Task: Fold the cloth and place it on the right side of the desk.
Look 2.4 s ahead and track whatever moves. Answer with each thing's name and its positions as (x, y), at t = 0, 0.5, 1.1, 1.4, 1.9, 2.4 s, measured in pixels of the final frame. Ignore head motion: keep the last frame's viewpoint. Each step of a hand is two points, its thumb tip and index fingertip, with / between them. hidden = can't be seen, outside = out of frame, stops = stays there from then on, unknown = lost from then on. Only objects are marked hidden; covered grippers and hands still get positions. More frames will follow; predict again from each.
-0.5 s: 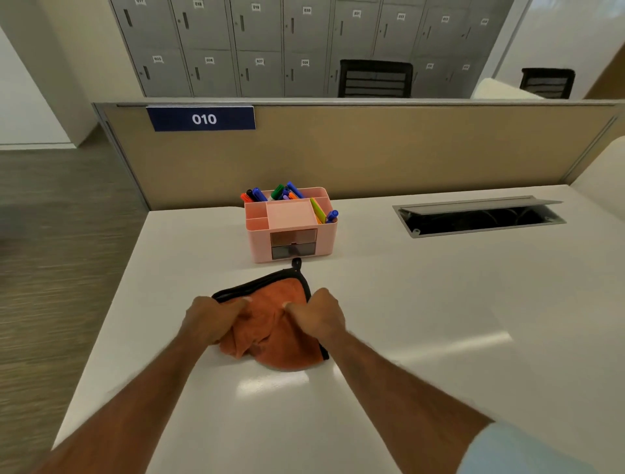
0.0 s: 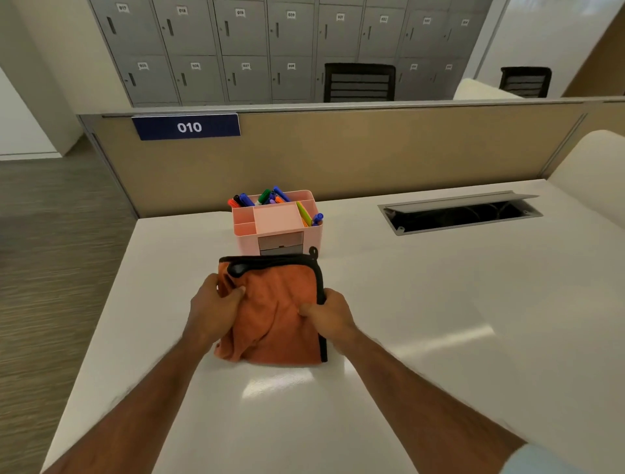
orange cloth with black trim: (273, 310) (359, 304) (442, 264) (454, 260) stops
left hand: (241, 283)/(232, 281) (313, 265)/(307, 264) (415, 266)/(401, 236) (428, 255)/(403, 233) (457, 276)/(433, 254) (438, 277)/(419, 251)
right hand: (299, 307)/(307, 300) (389, 292)/(386, 291) (469, 255)/(474, 240) (484, 249)/(492, 237) (450, 260)/(447, 241) (448, 263)/(450, 246)

